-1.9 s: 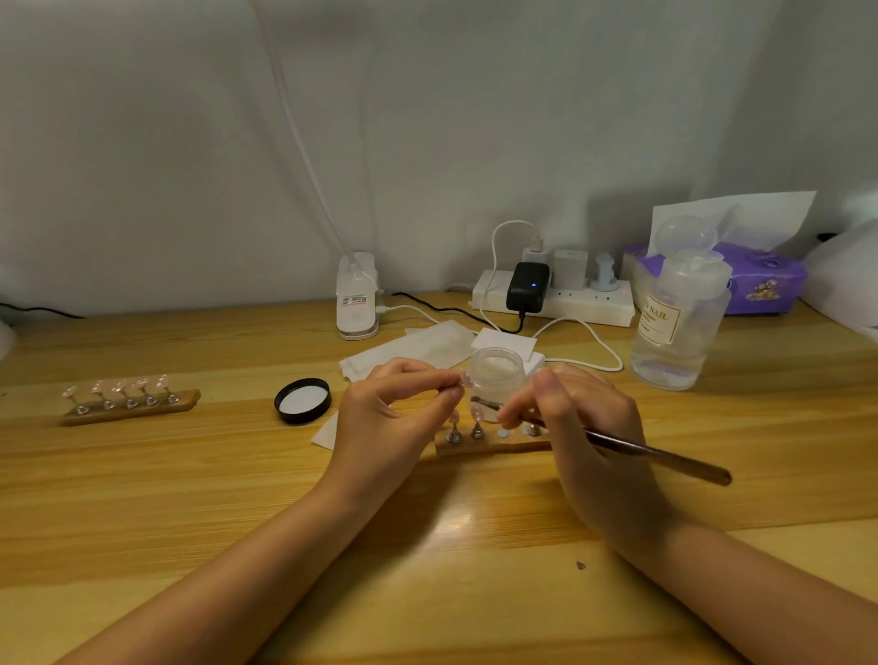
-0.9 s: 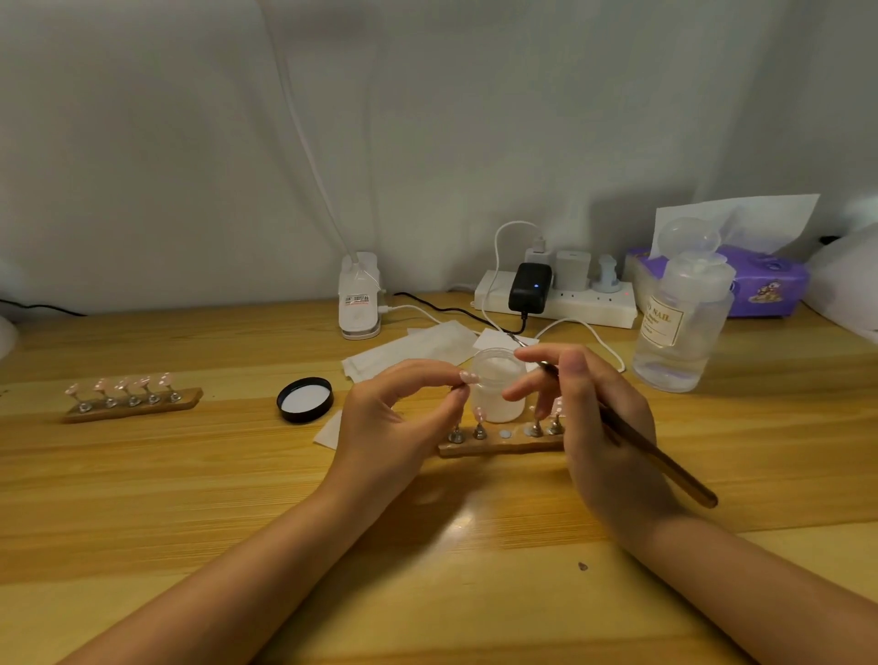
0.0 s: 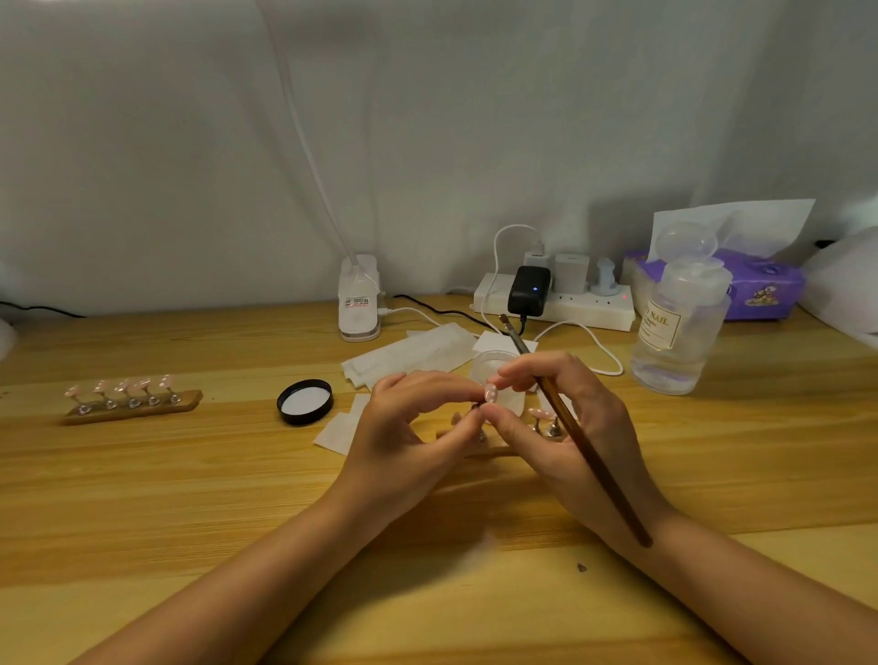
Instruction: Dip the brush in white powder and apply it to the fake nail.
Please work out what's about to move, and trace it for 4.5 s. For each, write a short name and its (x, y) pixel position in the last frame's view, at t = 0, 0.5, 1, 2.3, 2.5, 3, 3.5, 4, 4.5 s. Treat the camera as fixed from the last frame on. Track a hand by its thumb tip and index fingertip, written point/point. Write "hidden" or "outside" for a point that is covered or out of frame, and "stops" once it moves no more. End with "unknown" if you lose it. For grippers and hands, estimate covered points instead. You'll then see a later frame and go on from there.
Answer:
nail brush with brown handle: (576, 432) (649, 363) (605, 445) (575, 464) (566, 476) (579, 474) (563, 441) (563, 303) (540, 304)
pink fake nail on metal peg: (488, 395) (550, 329) (518, 416) (506, 428) stops
pink fake nail on metal peg: (535, 421) (535, 421) (535, 421) (539, 435) (536, 442) (533, 431) (516, 423) (440, 359) (442, 367)
left hand: (497, 411)/(501, 378) (512, 452)/(473, 393) (497, 452)/(489, 405) (501, 448)/(494, 400) (501, 444)/(495, 395) (512, 433)/(536, 405) (501, 423)/(504, 408) (446, 376)/(459, 362) (454, 382)/(460, 368)
right hand: (474, 409)/(500, 362) (543, 328)/(568, 298) (512, 421)/(517, 395) (531, 438)/(519, 421) (527, 438)/(515, 425) (508, 440)/(518, 415) (517, 440)/(528, 394) (502, 307)/(511, 317) (487, 304)/(512, 319)

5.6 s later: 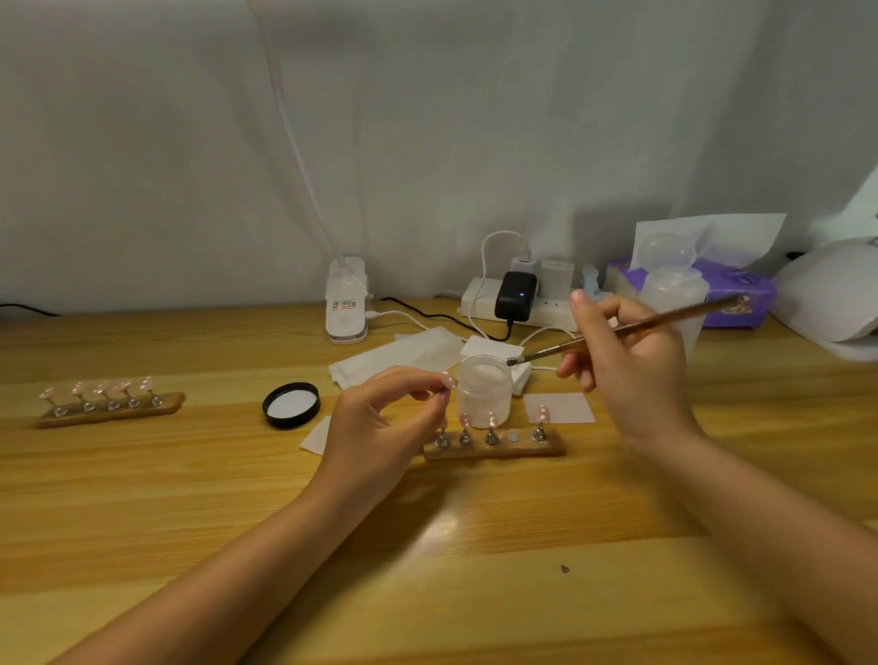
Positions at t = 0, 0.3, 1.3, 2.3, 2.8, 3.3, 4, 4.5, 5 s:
nail brush with brown handle: (627, 329) (599, 438) (612, 451) (579, 450) (609, 457) (585, 452) (595, 452) (599, 447) (600, 478)
pink fake nail on metal peg: (447, 381) (456, 386) (462, 390) (458, 391) (460, 391) (462, 392) (461, 391) (448, 395) (456, 390)
right hand: (572, 291)/(566, 320) (540, 362)/(498, 390) (559, 374)/(511, 427) (533, 375)/(487, 416) (560, 376)/(513, 423) (546, 376)/(495, 405) (550, 373)/(502, 409) (563, 374)/(513, 400) (551, 392)/(494, 434)

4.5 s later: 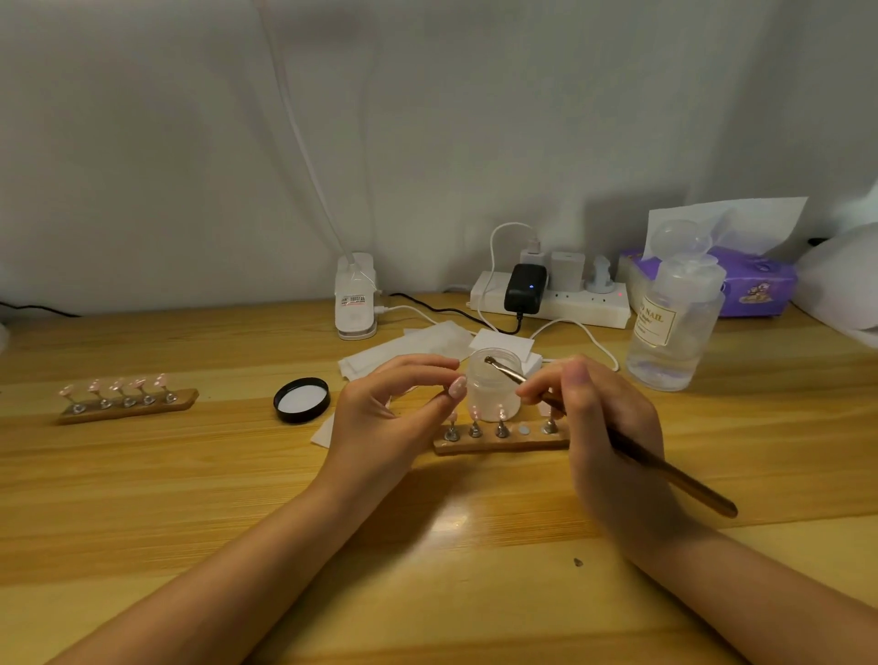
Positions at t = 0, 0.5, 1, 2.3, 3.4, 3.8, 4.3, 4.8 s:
nail brush with brown handle: (612, 437) (612, 469) (582, 445) (590, 445) (611, 456) (594, 439) (587, 459) (582, 442)
right hand: (573, 363)/(522, 391) (561, 381)/(504, 425) (543, 371)/(493, 401) (542, 372)/(501, 410) (543, 373)/(507, 420) (547, 372)/(506, 400) (534, 379)/(488, 424) (530, 374)/(495, 401)

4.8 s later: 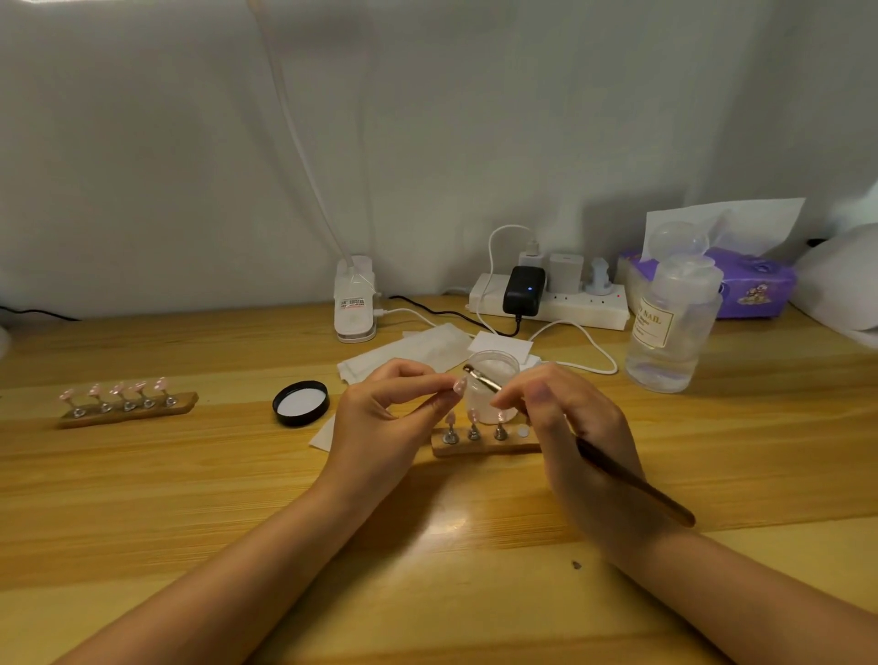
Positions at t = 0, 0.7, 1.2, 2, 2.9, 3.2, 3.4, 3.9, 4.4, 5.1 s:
nail brush with brown handle: (579, 444) (576, 458) (599, 463) (584, 440) (585, 439) (584, 439) (613, 443) (588, 442) (604, 450) (598, 454)
right hand: (527, 377)/(492, 404) (515, 390)/(489, 424) (531, 387)/(495, 428) (526, 372)/(493, 389) (534, 375)/(495, 407) (536, 372)/(494, 406) (560, 371)/(514, 419) (534, 374)/(495, 413) (548, 377)/(503, 420) (535, 382)/(498, 424)

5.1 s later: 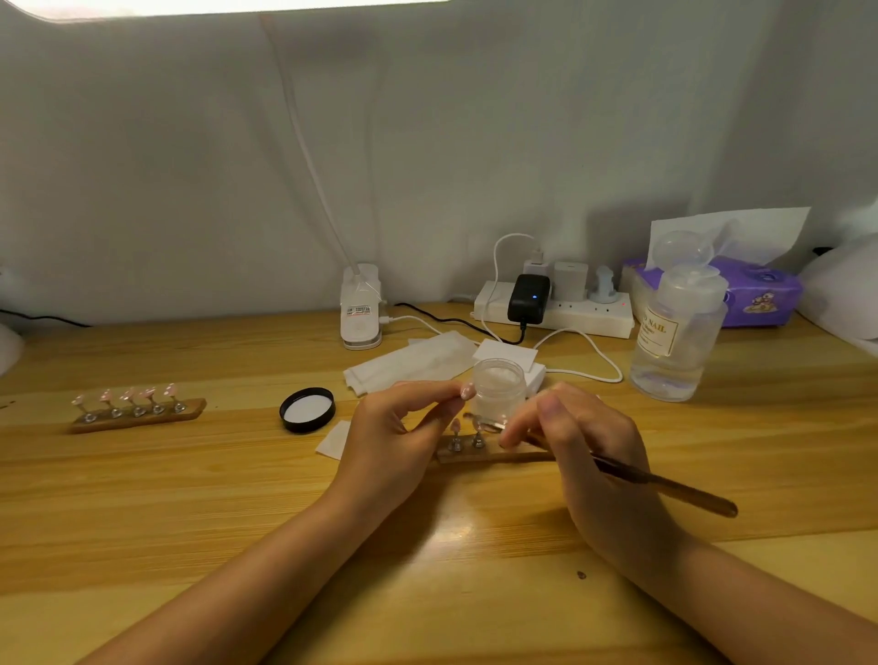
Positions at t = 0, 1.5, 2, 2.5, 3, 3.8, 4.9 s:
nail brush with brown handle: (602, 463) (582, 451) (604, 447) (598, 444) (560, 436) (601, 419) (607, 413)
pink fake nail on metal peg: (466, 391) (469, 391) (470, 390) (476, 396) (490, 408) (535, 424) (526, 429)
pink fake nail on metal peg: hidden hidden (556, 431) (556, 431) (556, 431) (556, 431) (535, 402)
left hand: (460, 402)/(479, 377) (463, 404)/(477, 378) (462, 404)/(476, 376) (481, 408)/(486, 380) (488, 424)/(497, 390) (499, 455)/(485, 409) (519, 452)/(495, 406)
right hand: (540, 391)/(503, 433) (525, 384)/(496, 421) (556, 378)/(514, 418) (530, 386)/(509, 405) (481, 421)/(491, 389) (521, 422)/(539, 402) (515, 407)/(540, 382)

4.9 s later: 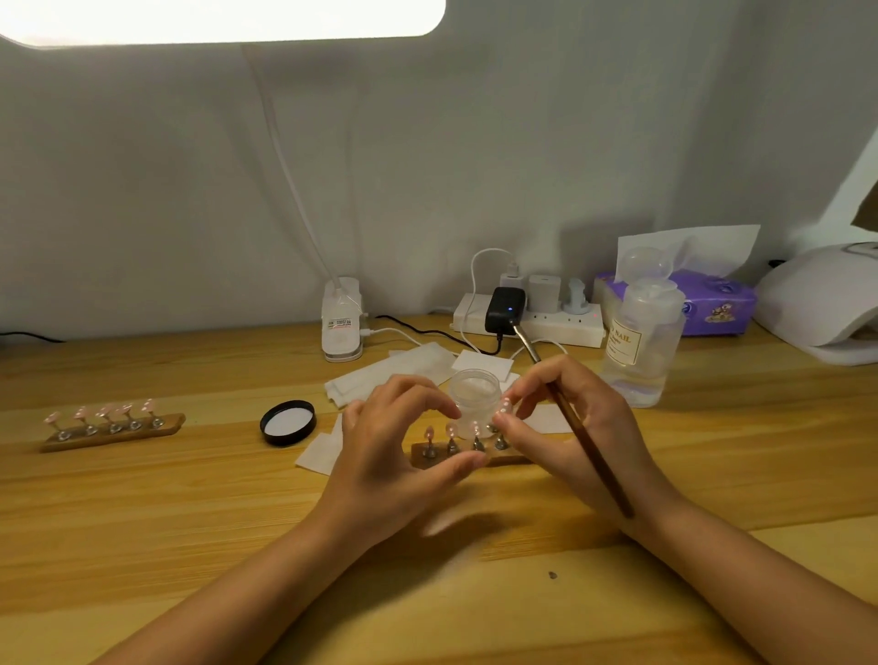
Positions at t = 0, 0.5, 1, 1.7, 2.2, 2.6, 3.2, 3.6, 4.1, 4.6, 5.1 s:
nail brush with brown handle: (573, 420) (558, 420) (524, 335) (553, 322) (586, 322) (613, 335) (581, 453) (587, 458) (564, 454) (592, 457) (564, 454)
pink fake nail on metal peg: (503, 410) (451, 416) (438, 395) (438, 392) (438, 392) (438, 394) (450, 408) stops
left hand: (492, 458)/(470, 415) (468, 426)/(464, 404) (446, 409)/(455, 385) (445, 409)/(451, 387) (440, 411)/(451, 386) (439, 411)/(452, 386) (444, 419)/(460, 393) stops
right hand: (489, 415)/(511, 391) (480, 386)/(484, 374) (462, 321)/(487, 360) (515, 279)/(518, 331) (549, 280)/(542, 327) (590, 280)/(560, 328) (550, 384)/(498, 407) (551, 388)/(496, 430) (529, 389)/(483, 420) (554, 386)/(505, 431) (526, 388)/(482, 421)

